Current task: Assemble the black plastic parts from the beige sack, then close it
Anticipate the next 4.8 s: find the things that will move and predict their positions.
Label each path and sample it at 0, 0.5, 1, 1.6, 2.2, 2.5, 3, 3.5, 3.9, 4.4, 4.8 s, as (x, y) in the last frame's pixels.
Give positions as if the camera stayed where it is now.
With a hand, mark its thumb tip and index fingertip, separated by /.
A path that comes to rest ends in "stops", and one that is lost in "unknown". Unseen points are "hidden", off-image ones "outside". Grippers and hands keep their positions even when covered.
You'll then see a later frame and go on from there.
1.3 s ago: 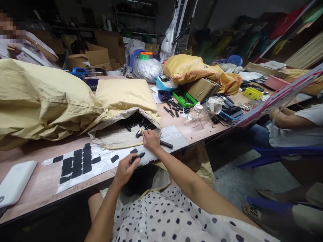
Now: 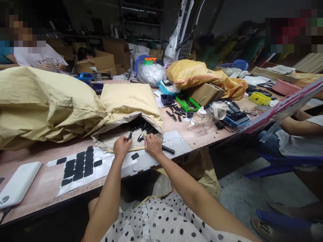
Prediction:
small hammer with black handle: (157, 145) (156, 145) (150, 149) (154, 145) (157, 144) (157, 144) (156, 145) (156, 145) (156, 145) (154, 144) (150, 151)
black plastic part: (130, 136) (133, 145) (132, 145) (133, 144) (137, 156) (144, 184) hidden hidden hidden hidden hidden
left hand: (130, 140)/(128, 141) (132, 147)/(132, 146) (132, 147)/(133, 146) (132, 147)/(133, 145) (135, 158)/(136, 158) (141, 186)/(143, 187) (140, 143)/(141, 145) (133, 129)/(131, 129) (131, 148)/(131, 145) (132, 148)/(133, 145) (133, 148)/(134, 146)
right hand: (145, 141)/(144, 138) (147, 139)/(145, 137) (140, 143)/(138, 142) (142, 140)/(140, 138) (146, 140)/(145, 137) (146, 140)/(145, 137) (145, 140)/(145, 138) (145, 141)/(144, 138) (145, 140)/(144, 138) (145, 138)/(143, 137) (141, 144)/(139, 143)

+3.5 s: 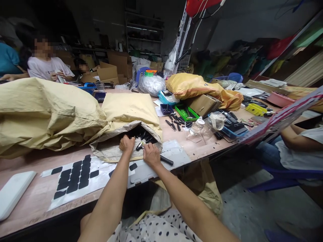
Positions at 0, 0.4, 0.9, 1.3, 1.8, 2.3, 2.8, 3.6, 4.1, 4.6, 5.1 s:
small hammer with black handle: (155, 155) (155, 155) (153, 154) (149, 161) (151, 158) (157, 156) (156, 155) (155, 156) (156, 157) (153, 161) (150, 166)
black plastic part: hidden (130, 154) (133, 155) (131, 155) (133, 154) (126, 151) (140, 200) hidden hidden hidden hidden
black plastic part: hidden hidden hidden hidden hidden hidden hidden hidden (128, 150) (131, 160) (130, 161)
left hand: (132, 137)/(130, 138) (129, 157)/(130, 154) (131, 158)/(132, 155) (132, 157)/(133, 155) (132, 157)/(132, 155) (124, 154)/(128, 160) (138, 202)/(139, 201) (137, 136)/(133, 136) (129, 153)/(128, 150) (131, 163)/(131, 160) (132, 162)/(131, 160)
right hand: (144, 150)/(143, 147) (144, 150)/(143, 147) (144, 148)/(142, 146) (141, 153)/(138, 153) (142, 150)/(139, 148) (145, 150)/(145, 149) (144, 150)/(145, 148) (143, 151)/(144, 149) (143, 151)/(144, 149) (143, 153)/(141, 151) (138, 160)/(136, 158)

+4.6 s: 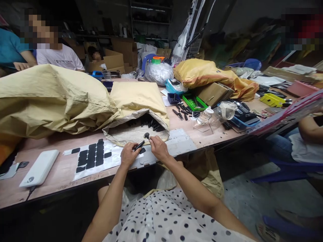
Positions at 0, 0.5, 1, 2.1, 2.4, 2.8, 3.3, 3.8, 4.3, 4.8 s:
small hammer with black handle: (159, 147) (157, 152) (161, 146) (163, 144) (163, 146) (162, 145) (163, 144) (155, 150) (154, 154) (164, 145)
left hand: (139, 148)/(139, 146) (139, 147)/(139, 146) (139, 149)/(139, 146) (147, 187)/(149, 183) (156, 133)/(156, 133) (156, 128)/(155, 128) (137, 147)/(137, 145) (137, 147)/(139, 146) (138, 148)/(139, 147) (134, 144)/(136, 149)
right hand: (150, 139)/(148, 138) (146, 145)/(143, 144) (150, 139)/(148, 138) (152, 140)/(151, 137) (152, 140)/(151, 137) (152, 140)/(151, 137) (151, 139)/(151, 137) (146, 144)/(143, 141) (143, 147)/(140, 146) (152, 139)/(151, 137)

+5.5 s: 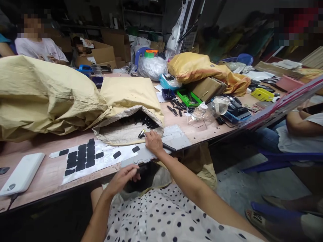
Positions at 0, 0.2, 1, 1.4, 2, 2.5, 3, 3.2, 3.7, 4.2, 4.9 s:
small hammer with black handle: (157, 142) (157, 143) (157, 143) (157, 143) (156, 143) (151, 145) (152, 142) (157, 142) stops
black plastic part: hidden hidden hidden (143, 128) (133, 141) (132, 143) (134, 141) (134, 142) (131, 145) hidden hidden
left hand: (136, 168)/(139, 172) (138, 181)/(139, 184) (151, 130)/(152, 129) (141, 130)/(142, 129) (132, 144)/(133, 142) (133, 145)/(134, 142) (132, 145)/(132, 139) (133, 145)/(133, 142) (131, 145)/(131, 146) (134, 182)/(134, 180) (152, 125)/(152, 126)
right hand: (145, 137)/(145, 135) (145, 137)/(145, 135) (147, 139)/(145, 136) (145, 138)/(145, 136) (147, 136)/(145, 134) (141, 139)/(139, 140) (142, 136)/(140, 135) (146, 136)/(145, 135) (145, 136)/(144, 135) (144, 137)/(144, 135) (146, 138)/(143, 132)

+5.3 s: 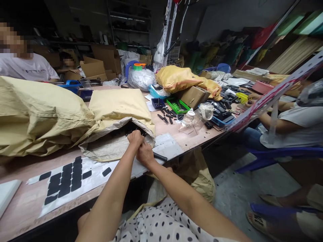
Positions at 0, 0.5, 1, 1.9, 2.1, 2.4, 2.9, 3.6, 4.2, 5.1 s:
black plastic part: hidden (128, 157) (128, 155) (129, 156) (129, 156) (128, 156) (140, 195) hidden hidden hidden
left hand: (140, 136)/(140, 136) (127, 158)/(127, 157) (127, 157)/(128, 155) (128, 157)/(129, 156) (128, 158)/(129, 156) (128, 157)/(128, 157) (137, 199)/(139, 196) (138, 160)/(138, 163) (128, 133)/(126, 134) (128, 159)/(129, 158)

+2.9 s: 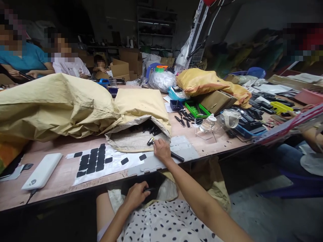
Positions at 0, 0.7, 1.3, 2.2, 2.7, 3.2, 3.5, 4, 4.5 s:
small hammer with black handle: (166, 151) (165, 151) (165, 151) (164, 151) (161, 155) (162, 150) (167, 149) stops
black plastic part: hidden hidden hidden (143, 152) (142, 152) (142, 152) (143, 152) (153, 192) hidden
left hand: (146, 193)/(148, 191) (152, 155)/(151, 159) (144, 130)/(142, 130) (142, 154)/(143, 152) (142, 154)/(143, 152) (142, 154)/(143, 153) (142, 154)/(142, 152) (151, 196)/(151, 194) (156, 187)/(156, 188)
right hand: (154, 145)/(153, 143) (153, 145)/(153, 143) (153, 146)/(152, 143) (155, 143)/(153, 142) (150, 149)/(148, 147) (153, 144)/(151, 143) (155, 144)/(154, 142) stops

